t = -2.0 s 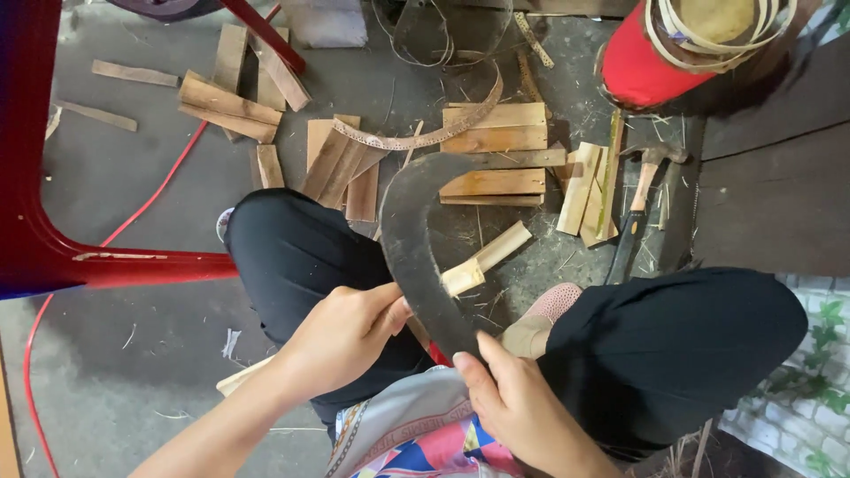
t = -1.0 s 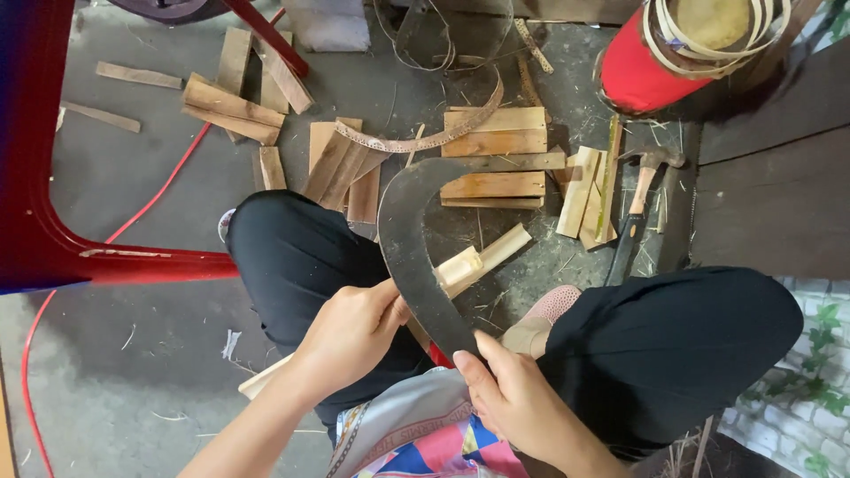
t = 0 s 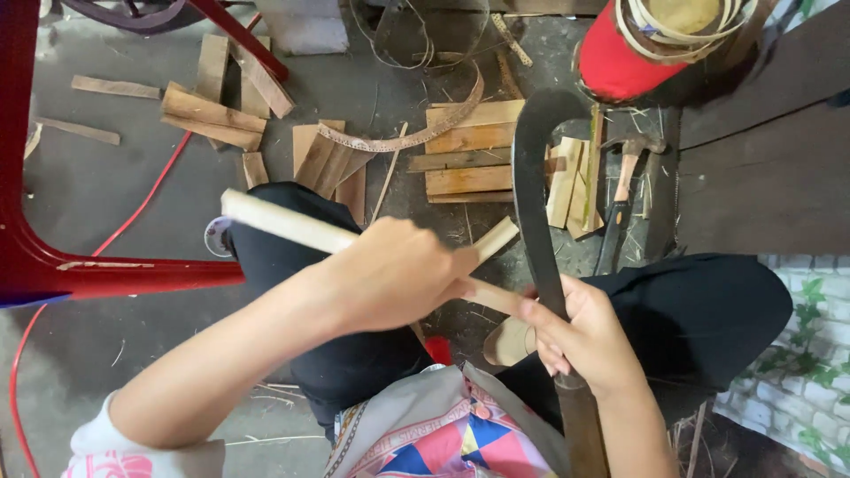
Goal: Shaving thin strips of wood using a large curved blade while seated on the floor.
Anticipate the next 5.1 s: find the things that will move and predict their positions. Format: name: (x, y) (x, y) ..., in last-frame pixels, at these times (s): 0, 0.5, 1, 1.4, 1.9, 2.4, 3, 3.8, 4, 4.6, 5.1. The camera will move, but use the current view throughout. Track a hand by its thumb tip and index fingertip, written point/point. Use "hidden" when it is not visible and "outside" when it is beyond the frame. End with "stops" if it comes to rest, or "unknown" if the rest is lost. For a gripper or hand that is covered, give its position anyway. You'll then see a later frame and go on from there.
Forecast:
large curved billhook with wooden handle: (550, 289) (577, 277) (564, 270) (542, 289) (538, 296) (506, 304) (526, 293) (452, 321) (447, 327) (498, 299) (462, 311)
long pale bamboo strip: (379, 254) (450, 234) (435, 146) (455, 174) (479, 175) (541, 210) (562, 242) (513, 234) (525, 241) (482, 278) (454, 242)
left hand: (466, 277)/(452, 259) (513, 325)/(511, 299) (461, 271)/(467, 255) (431, 276)/(445, 275) (439, 279)/(453, 293) (456, 304)/(467, 321) (431, 292)/(456, 325) (430, 308)/(426, 323) (423, 316)/(415, 332) (388, 338)/(376, 355) (381, 295)/(373, 327)
right hand: (524, 307)/(524, 303) (562, 288)/(559, 290) (566, 280)/(542, 280) (545, 307)/(521, 288) (542, 316)/(526, 285) (514, 327)/(500, 278) (535, 309)/(516, 260) (468, 356)/(463, 294) (467, 363)/(450, 308) (512, 342)/(496, 328) (478, 346)/(452, 319)

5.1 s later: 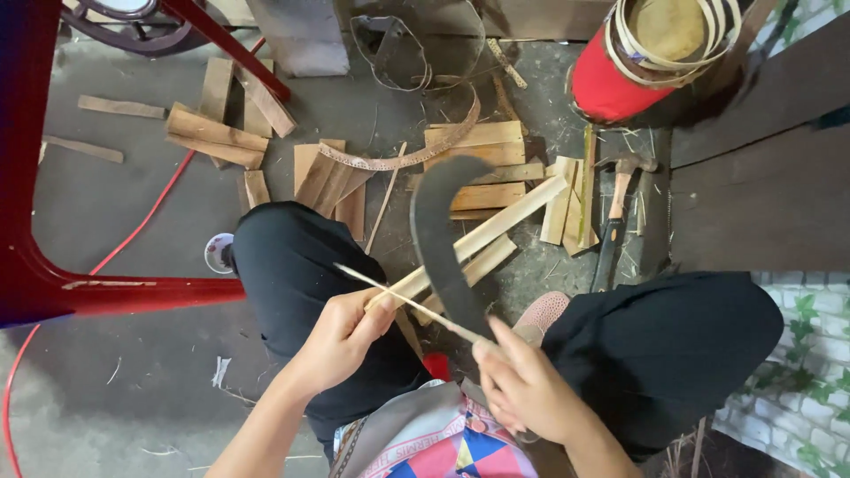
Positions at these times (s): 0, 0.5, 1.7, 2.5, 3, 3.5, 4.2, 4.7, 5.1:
large curved billhook with wooden handle: (467, 316) (634, 320) (493, 310) (477, 312) (606, 270) (446, 327) (432, 330) (434, 339) (530, 294)
long pale bamboo strip: (461, 248) (468, 236) (511, 260) (504, 263) (475, 249) (509, 225) (501, 240) (521, 228) (488, 268)
left hand: (388, 299)/(380, 331) (401, 288)/(393, 319) (413, 314)/(400, 336) (402, 321)/(387, 345) (384, 311)/(370, 332) (403, 271)/(413, 299) (388, 298)/(381, 329) (396, 302)/(394, 332) (382, 327)/(376, 363)
right hand: (484, 351)/(458, 325) (643, 298)/(589, 291) (494, 353)/(470, 354) (491, 354)/(476, 356) (602, 286)/(580, 295) (458, 357)/(447, 362) (463, 366)/(446, 366) (458, 375)/(434, 369) (553, 313)/(543, 332)

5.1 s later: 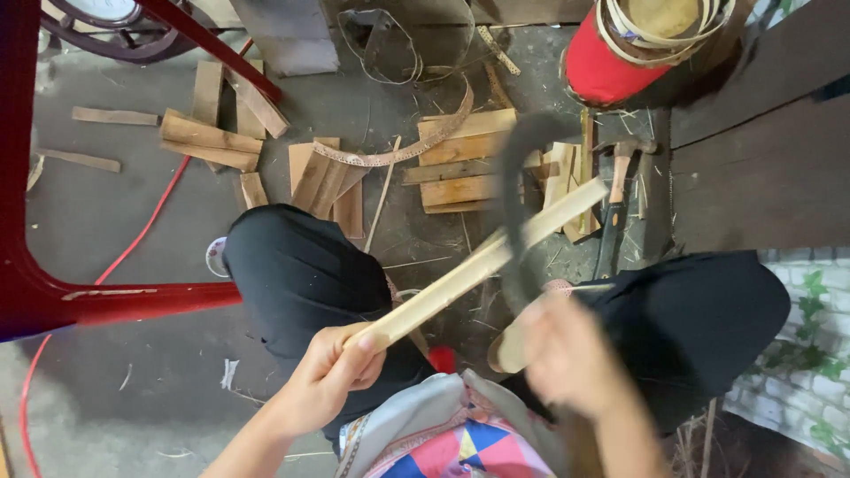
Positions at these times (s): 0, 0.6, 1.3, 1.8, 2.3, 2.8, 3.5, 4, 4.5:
large curved billhook with wooden handle: (523, 292) (443, 325) (562, 270) (531, 281) (531, 279) (442, 330) (494, 303) (582, 246) (570, 268)
long pale bamboo strip: (478, 268) (472, 228) (457, 250) (497, 265) (509, 256) (475, 225) (451, 235) (453, 258) (415, 206)
left hand: (375, 332)/(370, 368) (384, 291)/(387, 322) (369, 308)/(368, 341) (394, 332)/(387, 367) (403, 311)/(408, 307) (395, 292)/(403, 322) (387, 311)/(405, 319) (369, 332)/(387, 336) (370, 284)/(373, 281)
right hand: (546, 309)/(538, 329) (461, 354)/(455, 367) (569, 285)/(550, 301) (542, 291)/(519, 253) (540, 292)/(520, 250) (459, 356)/(444, 331) (511, 335)/(481, 314) (586, 257)/(555, 253) (578, 270)/(553, 257)

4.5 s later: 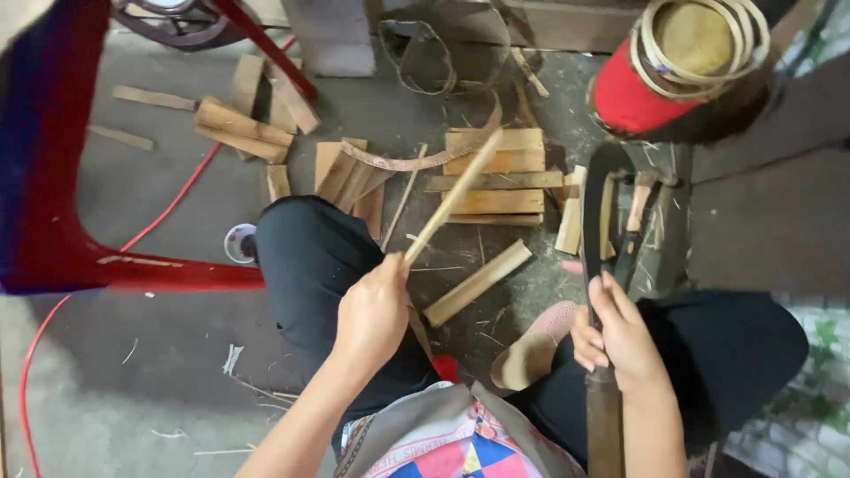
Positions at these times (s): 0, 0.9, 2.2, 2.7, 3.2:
large curved billhook with wooden handle: (594, 279) outside (649, 276) (646, 274) (643, 271)
long pale bamboo strip: (449, 203) (492, 229) hidden hidden hidden
left hand: (398, 274)/(401, 272) (452, 289)/(467, 288) unknown
right hand: (602, 281)/(577, 267) (820, 407)/outside (640, 282)/(662, 273) (637, 274)/(666, 259) (643, 274)/(668, 258)

